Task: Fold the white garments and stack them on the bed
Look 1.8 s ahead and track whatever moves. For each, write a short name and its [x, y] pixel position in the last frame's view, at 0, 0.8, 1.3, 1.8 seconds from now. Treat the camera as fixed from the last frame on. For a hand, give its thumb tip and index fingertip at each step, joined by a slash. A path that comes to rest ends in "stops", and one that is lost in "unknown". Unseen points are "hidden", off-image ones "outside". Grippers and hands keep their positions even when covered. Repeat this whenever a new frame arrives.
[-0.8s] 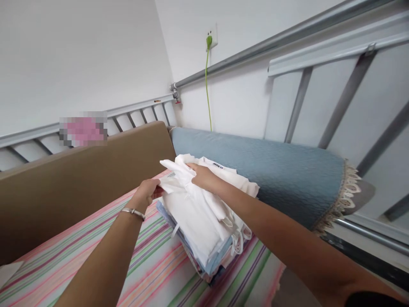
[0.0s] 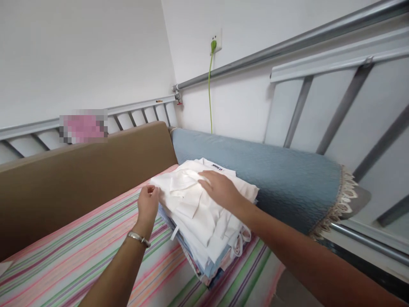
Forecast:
left hand: [157, 188]/[156, 187] [178, 193]/[169, 185] [183, 185]/[176, 178] [188, 192]/[182, 183]
right hand: [200, 180]/[197, 174] [191, 179]/[197, 176] [205, 168]/[204, 167] [194, 187]/[194, 179]

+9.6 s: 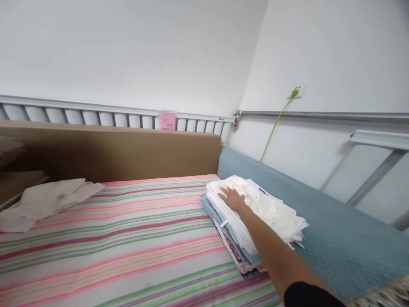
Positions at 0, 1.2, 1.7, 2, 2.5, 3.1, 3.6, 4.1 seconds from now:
white shirt: [51, 199] [51, 199] [48, 200] [59, 214] [109, 264] [102, 290] outside outside

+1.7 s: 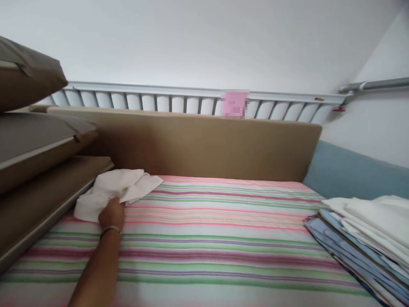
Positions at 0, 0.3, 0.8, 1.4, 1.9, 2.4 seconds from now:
white shirt: [116, 189] [129, 211] outside hidden hidden hidden
left hand: [120, 203]/[121, 202] [127, 243]/[135, 234] outside unknown

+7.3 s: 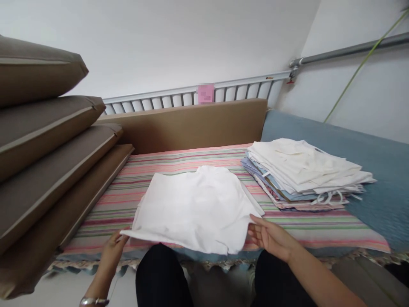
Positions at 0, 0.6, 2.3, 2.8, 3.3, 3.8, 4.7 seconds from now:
white shirt: [193, 211] [188, 201] [194, 193] [201, 191] [192, 199] [191, 197] [188, 204]
left hand: [129, 232]/[130, 230] [141, 210]/[132, 207] unknown
right hand: [247, 217]/[248, 223] [234, 208]/[230, 199] [259, 214]/[258, 204] [242, 217]/[240, 200] [233, 228]/[230, 212] [224, 178]/[221, 175] [207, 173]/[206, 169]

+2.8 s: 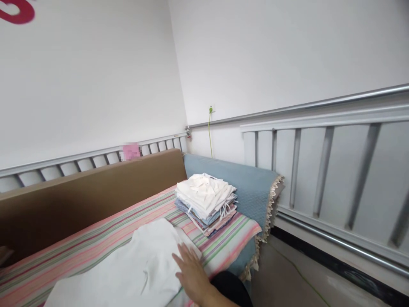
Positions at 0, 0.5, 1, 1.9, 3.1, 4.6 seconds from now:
white shirt: [131, 273] [123, 294] [122, 291] outside outside outside
right hand: [181, 275]/[175, 255] [178, 299]/[173, 276] [159, 235]/[156, 232] [146, 236]/[145, 232] [160, 268]/[155, 276] [163, 252]/[164, 243]

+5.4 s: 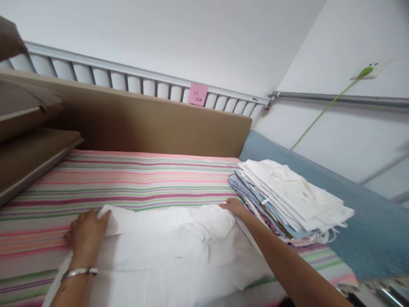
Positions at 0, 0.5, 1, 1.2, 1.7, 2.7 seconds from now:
left hand: [109, 209]/[97, 211] [102, 211]/[98, 216] [134, 213]/[137, 205] [144, 228]/[154, 219] [142, 224]/[143, 219] [128, 226]/[121, 209]
right hand: [220, 204]/[226, 206] [222, 204]/[226, 209] [199, 224]/[197, 212] [196, 224]/[190, 219] [193, 233]/[190, 228] [215, 213]/[213, 202]

